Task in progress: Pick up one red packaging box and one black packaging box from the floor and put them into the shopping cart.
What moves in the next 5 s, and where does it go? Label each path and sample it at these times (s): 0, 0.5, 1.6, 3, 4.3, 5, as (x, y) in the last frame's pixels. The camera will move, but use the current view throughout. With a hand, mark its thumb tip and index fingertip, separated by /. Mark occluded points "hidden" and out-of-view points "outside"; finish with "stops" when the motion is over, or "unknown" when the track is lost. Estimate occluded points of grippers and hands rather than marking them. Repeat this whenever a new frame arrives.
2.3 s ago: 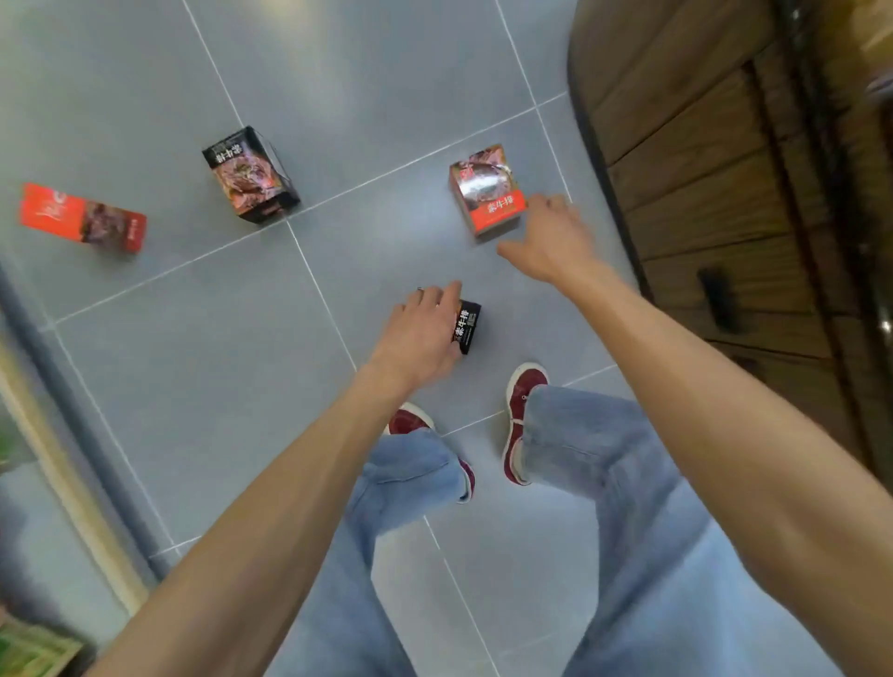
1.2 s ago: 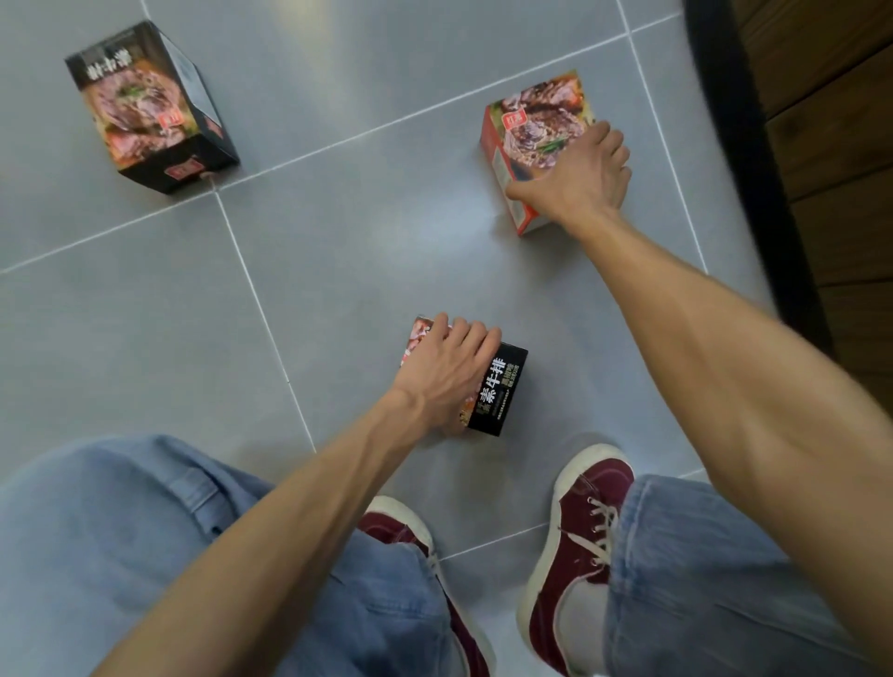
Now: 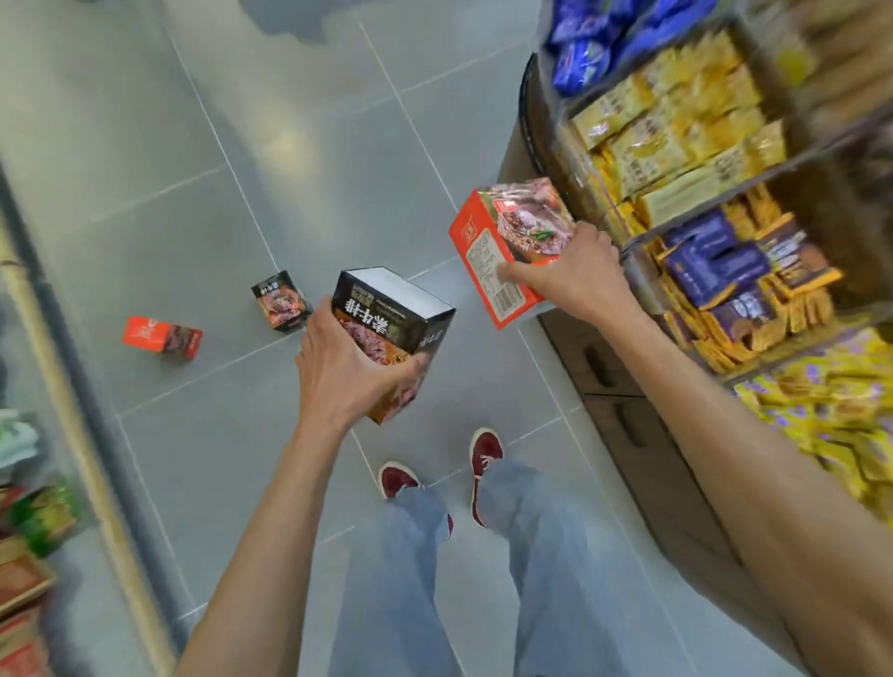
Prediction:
red packaging box: (511, 248) (752, 236) hidden hidden hidden hidden
black packaging box: (388, 339) (473, 318) outside hidden hidden hidden
left hand: (428, 356)/(340, 297) (562, 343)/(388, 220) outside unknown
right hand: (492, 264)/(566, 236) (753, 258)/(754, 267) unknown

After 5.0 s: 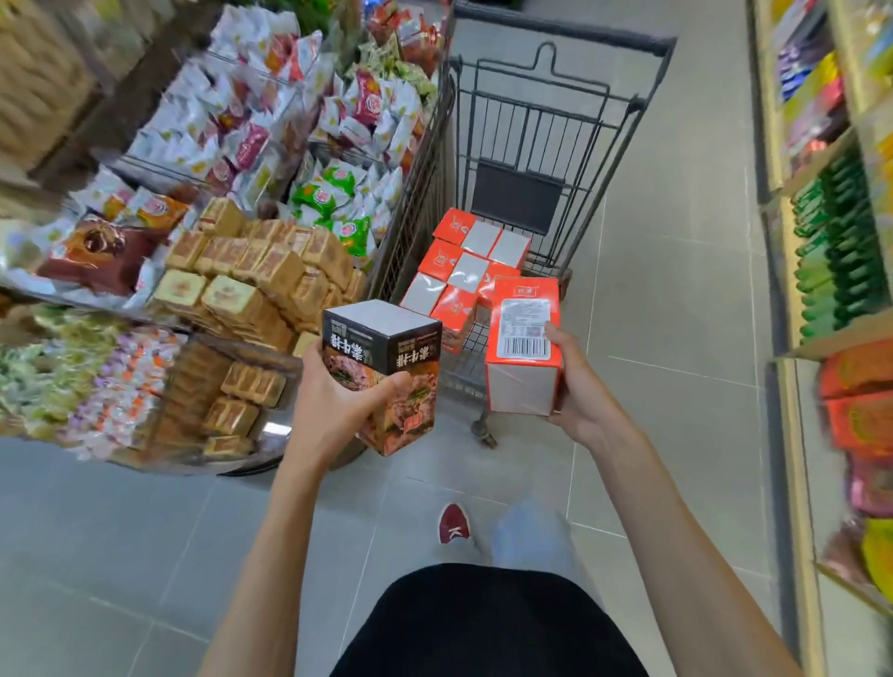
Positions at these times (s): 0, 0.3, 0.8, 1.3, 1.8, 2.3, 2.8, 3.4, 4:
red packaging box: (525, 345) (514, 302) (492, 306) (477, 318) (480, 320) (482, 331) (485, 323) hidden hidden
black packaging box: (382, 374) (414, 307) (433, 262) (426, 257) (424, 263) (427, 268) (424, 262) (442, 258) (444, 274)
left hand: (409, 382)/(339, 332) (441, 316)/(367, 282) (452, 276)/(385, 251) (442, 279)/(394, 246) (429, 285)/(396, 253) (431, 297)/(405, 257) (432, 280)/(400, 252) (456, 290)/(431, 251) (443, 268)/(424, 248)
right hand: (546, 329)/(526, 342) (530, 272)/(503, 296) (503, 259)/(482, 297) (487, 277)/(472, 313) (491, 292)/(481, 311) (497, 302)/(482, 325) (492, 304)/(487, 336) (438, 246)/(441, 254) (447, 279)/(464, 280)

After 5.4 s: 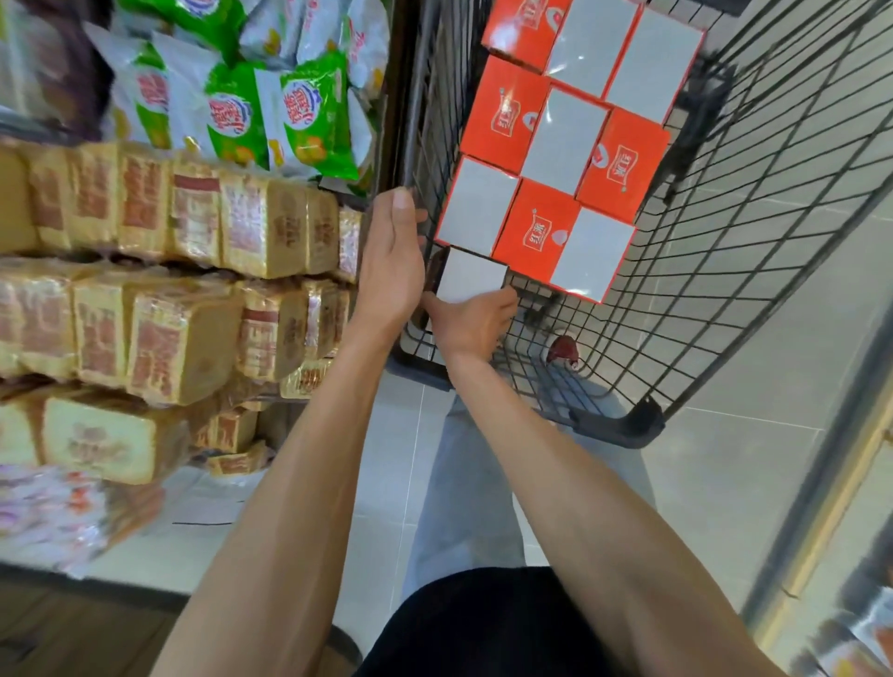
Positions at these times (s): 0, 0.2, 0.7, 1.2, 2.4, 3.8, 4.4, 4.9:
left hand: (398, 196)/(419, 196) (399, 197)/(420, 198) (397, 196)/(418, 197) (400, 195)/(420, 201) outside outside outside outside
right hand: (419, 296)/(492, 293) (424, 300)/(494, 299) (422, 294)/(489, 294) (480, 274)/(498, 277) (334, 432)/(290, 253) outside outside outside

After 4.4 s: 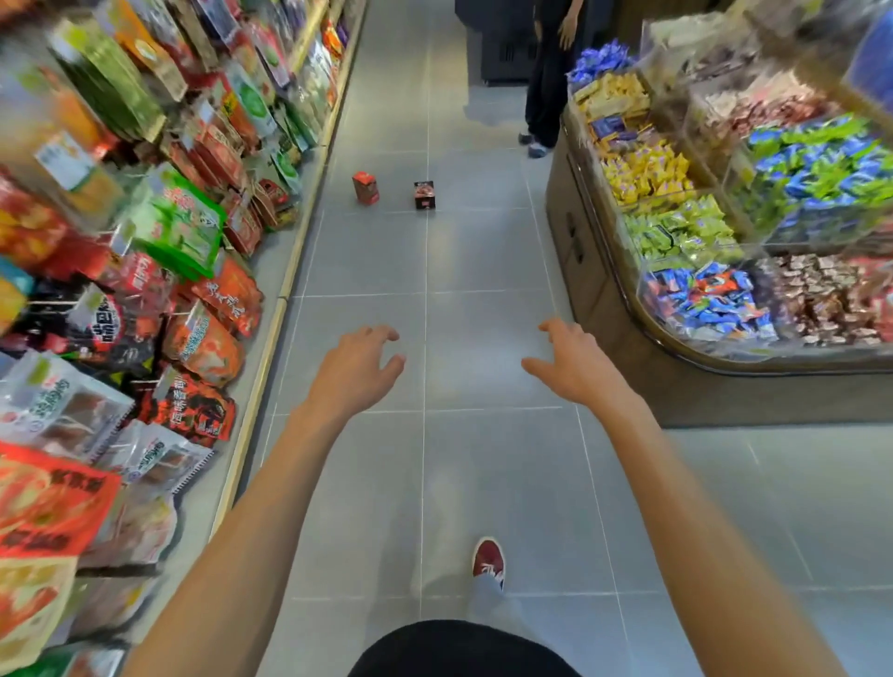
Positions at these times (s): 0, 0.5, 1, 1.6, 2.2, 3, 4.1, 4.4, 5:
red packaging box: (366, 187) (366, 187) (366, 187) (366, 187) (366, 187) (366, 187) (363, 186) (363, 189) (368, 169)
black packaging box: (424, 195) (424, 195) (424, 195) (424, 195) (424, 195) (424, 195) (425, 194) (426, 196) (420, 172)
left hand: (399, 356)/(392, 339) (366, 240)/(358, 234) (346, 140)/(342, 138) (346, 89)/(342, 90) (346, 69)/(343, 72) (353, 96)/(350, 102) (372, 170)/(358, 183) (371, 176)/(357, 186) (372, 155)/(362, 166)
right hand: (527, 359)/(544, 326) (466, 225)/(474, 208) (428, 135)/(439, 128) (414, 84)/(423, 83) (399, 67)/(409, 69) (399, 102)/(411, 104) (413, 189)/(436, 185) (414, 193)/(435, 186) (407, 166)/(429, 165)

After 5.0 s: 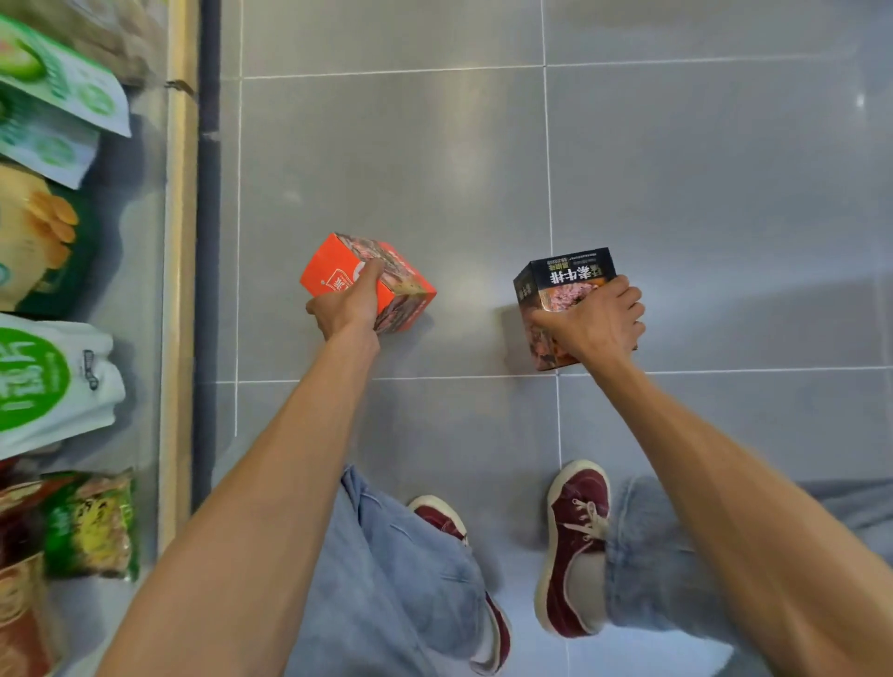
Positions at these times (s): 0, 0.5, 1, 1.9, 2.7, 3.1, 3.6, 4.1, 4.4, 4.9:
red packaging box: (367, 283) (126, 140) hidden hidden hidden hidden hidden hidden hidden hidden
black packaging box: (572, 307) (674, 151) hidden hidden hidden hidden hidden hidden hidden hidden
left hand: (382, 258)/(342, 289) (119, 42)/outside unknown
right hand: (530, 304)/(614, 287) (622, 110)/(863, 21) unknown

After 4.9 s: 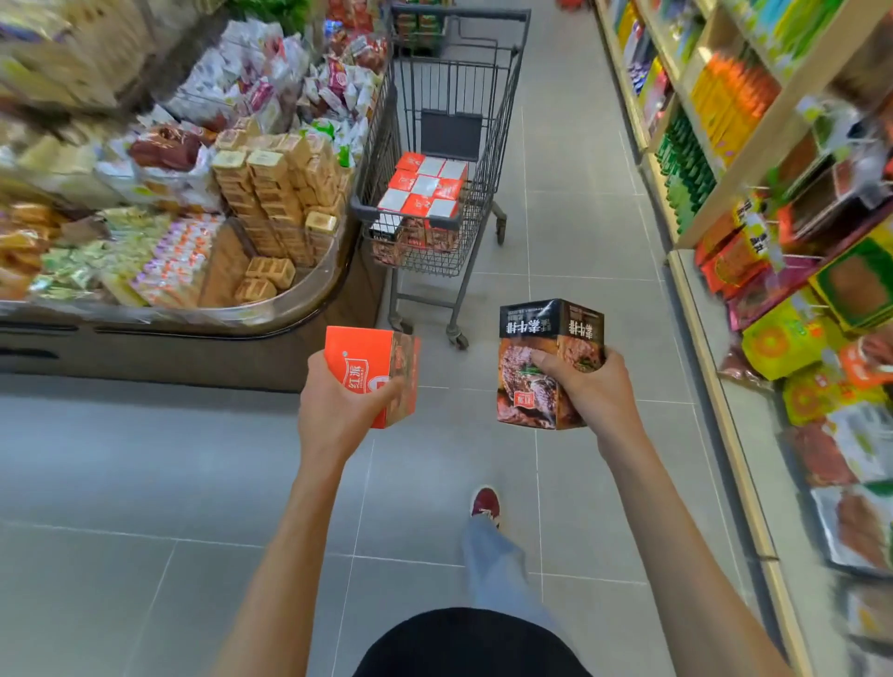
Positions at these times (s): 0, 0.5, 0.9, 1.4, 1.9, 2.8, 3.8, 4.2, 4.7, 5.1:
red packaging box: (371, 375) (411, 227) (399, 172) (387, 126) (411, 136) (414, 196) stops
black packaging box: (550, 363) (538, 217) (510, 159) (472, 109) (476, 83) (466, 96) (457, 106) (446, 91) (434, 95) (444, 109)
left hand: (400, 380)/(345, 354) (433, 236)/(387, 224) (418, 182)/(380, 176) (404, 133)/(374, 133) (427, 142)/(398, 144) (429, 203)/(404, 201) (411, 206)/(400, 209) (415, 117)/(415, 131) (442, 73)/(435, 104) (451, 92)/(436, 112)
right hand: (529, 353)/(572, 343) (523, 205)/(551, 207) (497, 153)/(517, 152) (463, 107)/(478, 101) (466, 79)/(485, 75) (456, 87)/(476, 92) (448, 104)/(466, 98) (431, 89)/(463, 84) (426, 111)/(454, 84) (449, 105)/(474, 102)

